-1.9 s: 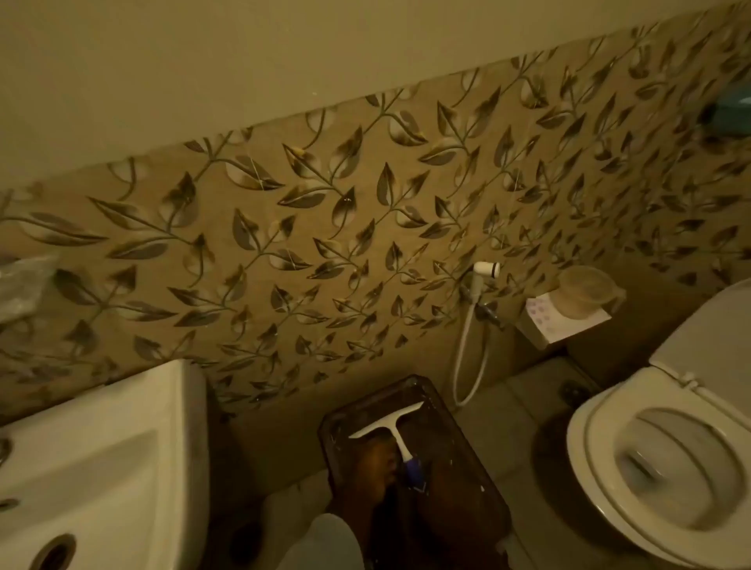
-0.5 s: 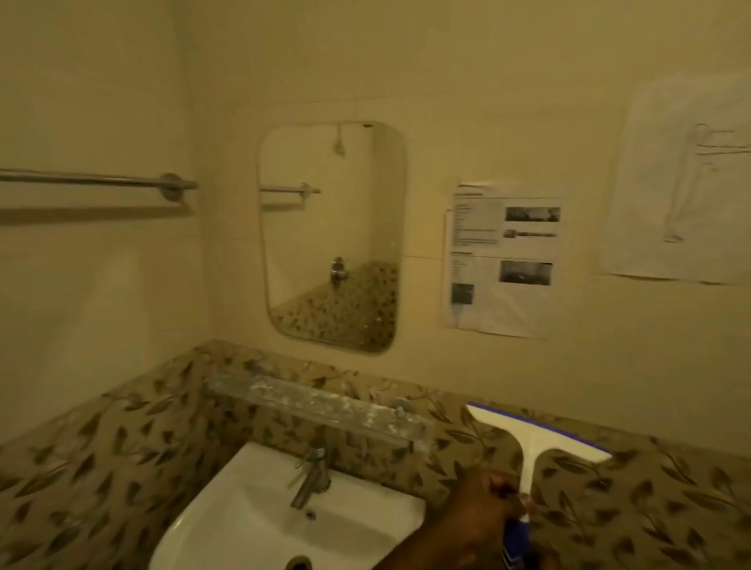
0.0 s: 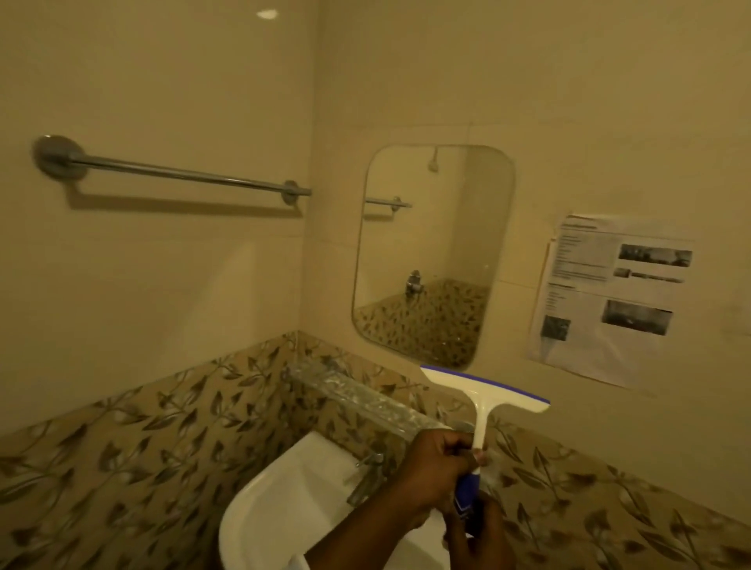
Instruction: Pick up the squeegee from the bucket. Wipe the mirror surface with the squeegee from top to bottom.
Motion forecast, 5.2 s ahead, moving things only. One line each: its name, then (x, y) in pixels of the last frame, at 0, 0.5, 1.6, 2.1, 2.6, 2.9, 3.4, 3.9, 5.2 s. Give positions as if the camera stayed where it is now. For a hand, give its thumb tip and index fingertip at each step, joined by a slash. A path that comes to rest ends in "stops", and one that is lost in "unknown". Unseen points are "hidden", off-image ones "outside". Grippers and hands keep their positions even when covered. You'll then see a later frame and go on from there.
white squeegee with blue handle: hidden hidden (440, 251) (442, 222) (446, 210) (435, 196) (415, 186) (382, 185) (396, 191)

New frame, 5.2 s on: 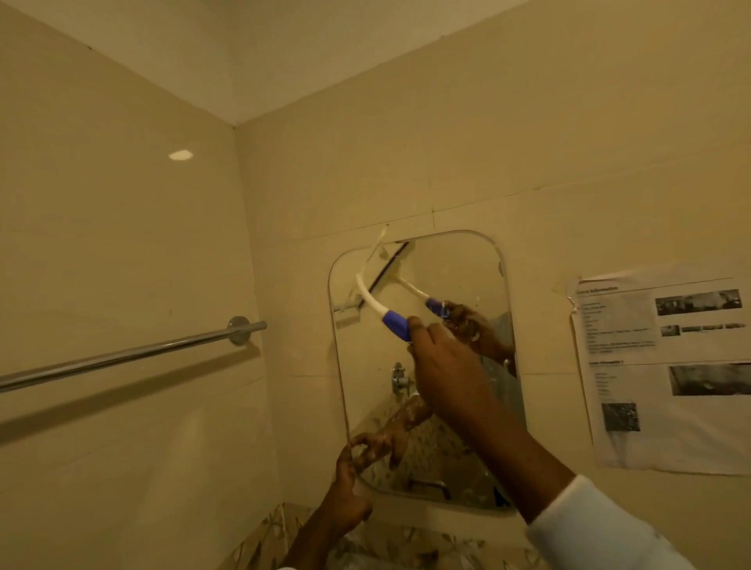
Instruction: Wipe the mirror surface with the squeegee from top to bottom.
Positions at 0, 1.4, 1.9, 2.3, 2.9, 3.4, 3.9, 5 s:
white squeegee with blue handle: (375, 303) (422, 284) (433, 294) (451, 341) (444, 335) (445, 341) (458, 317) (443, 288)
right hand: (410, 355)/(412, 318) (425, 326)/(430, 324) (434, 335)/(442, 328) (449, 387)/(448, 385) (443, 382)/(442, 385) (450, 380)/(459, 367) (459, 355)/(473, 338) (446, 327)/(459, 309)

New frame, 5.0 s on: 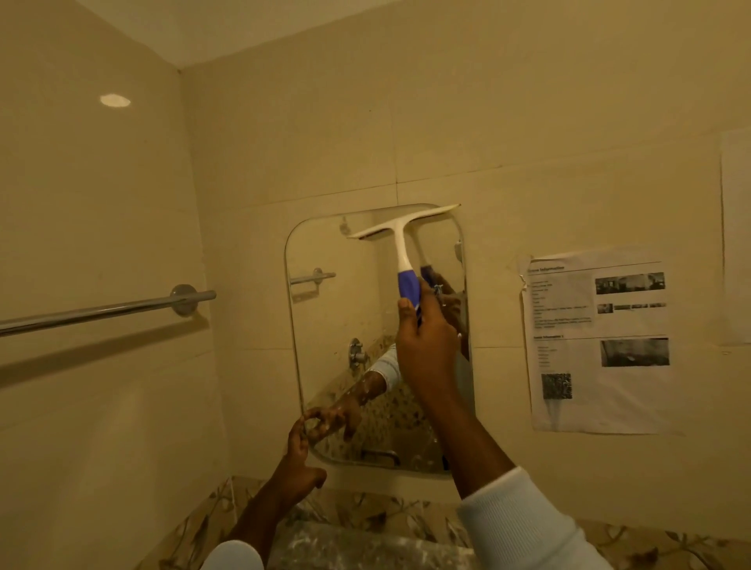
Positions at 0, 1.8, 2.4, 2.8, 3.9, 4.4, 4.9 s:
white squeegee with blue handle: (404, 261) (436, 447) (415, 426) (399, 410) (308, 297) (309, 378) (327, 426)
right hand: (405, 300)/(418, 282) (426, 499)/(446, 474) unknown

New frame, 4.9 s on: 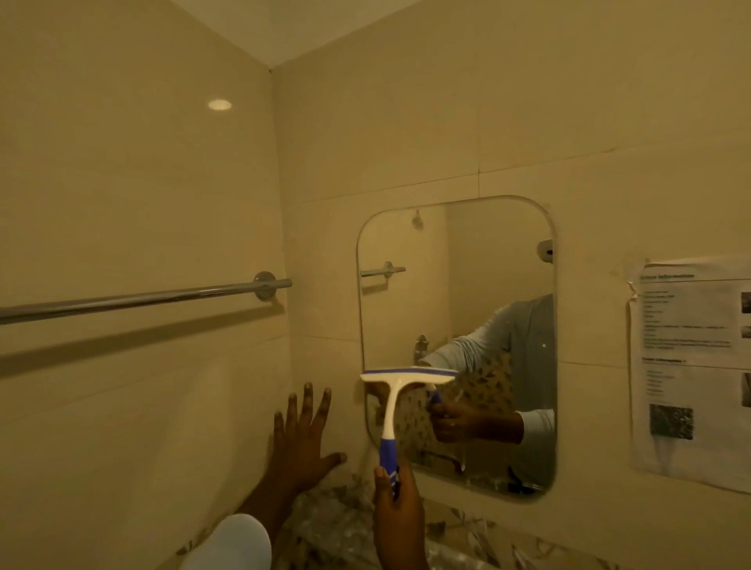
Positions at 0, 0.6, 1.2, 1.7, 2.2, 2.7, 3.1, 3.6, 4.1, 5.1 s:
white squeegee with blue handle: (388, 423) (398, 389) (396, 279) (395, 382) (414, 461) (436, 424) (437, 253) (454, 329) (469, 451) (492, 333)
left hand: (348, 453)/(317, 389) (348, 366)/(341, 306) (311, 362)/(303, 298) (338, 368)/(329, 303) (366, 367)/(352, 302) (375, 368)/(357, 306) (377, 367)/(356, 306) (379, 368)/(358, 304) stops
right hand: (373, 464)/(379, 458) (385, 435)/(384, 439) (390, 318)/(389, 311) (393, 427)/(388, 432) (412, 512)/(412, 504) (430, 482)/(423, 469) (429, 295)/(433, 285) (451, 374)/(450, 365) (460, 502)/(460, 496) (482, 371)/(478, 373)

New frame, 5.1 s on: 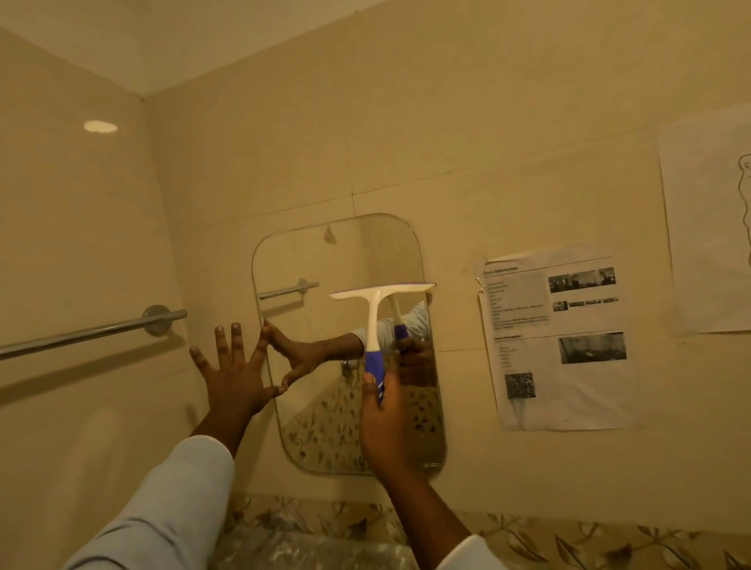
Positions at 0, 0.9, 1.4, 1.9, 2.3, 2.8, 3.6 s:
white squeegee with blue handle: (372, 336) (380, 417) (380, 404) (383, 422) (348, 256) (362, 270) (383, 414)
right hand: (366, 371)/(363, 374) (389, 461)/(391, 454) (385, 444)/(387, 437) (381, 464)/(383, 461) (346, 292)/(352, 292) (362, 306)/(370, 300) (379, 455)/(378, 460)

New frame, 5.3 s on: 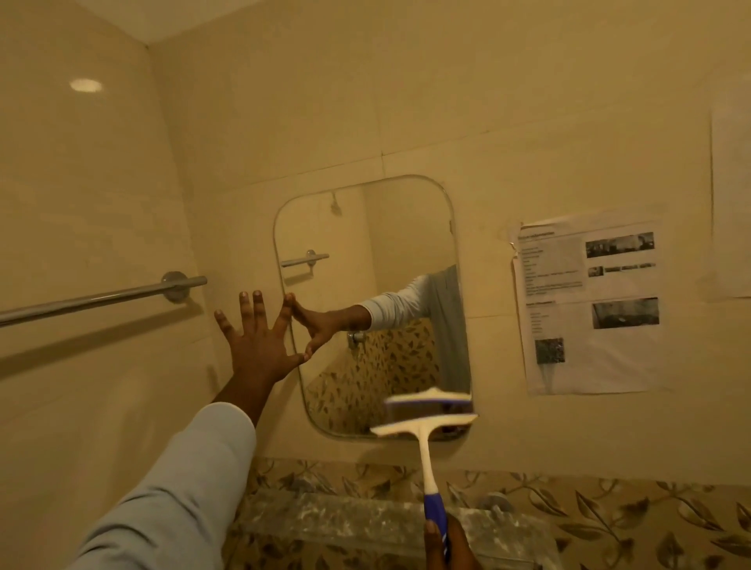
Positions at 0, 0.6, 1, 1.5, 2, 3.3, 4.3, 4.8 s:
white squeegee with blue handle: (427, 472) (311, 246) (301, 263) (311, 334) (324, 403) (282, 264) (296, 291) (302, 362)
left hand: (314, 350)/(283, 293) (292, 366)/(266, 305) (281, 365)/(249, 312) (269, 315)/(252, 310) (326, 399)/(335, 411) (282, 272)/(300, 281) (298, 296)/(314, 309) (305, 370)/(319, 382)
right hand: (416, 540)/(412, 534) (311, 288)/(313, 281) (304, 303)/(308, 296) (314, 374)/(313, 367) (324, 450)/(321, 444) (452, 331)/(452, 283) stops

